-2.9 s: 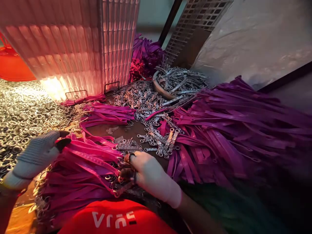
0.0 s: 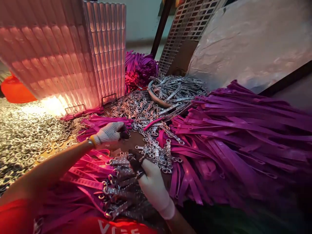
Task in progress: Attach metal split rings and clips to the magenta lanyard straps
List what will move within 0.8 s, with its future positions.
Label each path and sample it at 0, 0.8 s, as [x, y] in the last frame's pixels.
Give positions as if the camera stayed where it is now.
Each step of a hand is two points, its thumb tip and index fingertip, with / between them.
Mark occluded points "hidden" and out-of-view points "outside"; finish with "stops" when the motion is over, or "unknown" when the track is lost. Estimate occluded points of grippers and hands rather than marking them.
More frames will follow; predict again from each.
silver metal clip: [138, 162] [106, 178]
right hand: [135, 165]/[127, 163] [117, 181]/[111, 181]

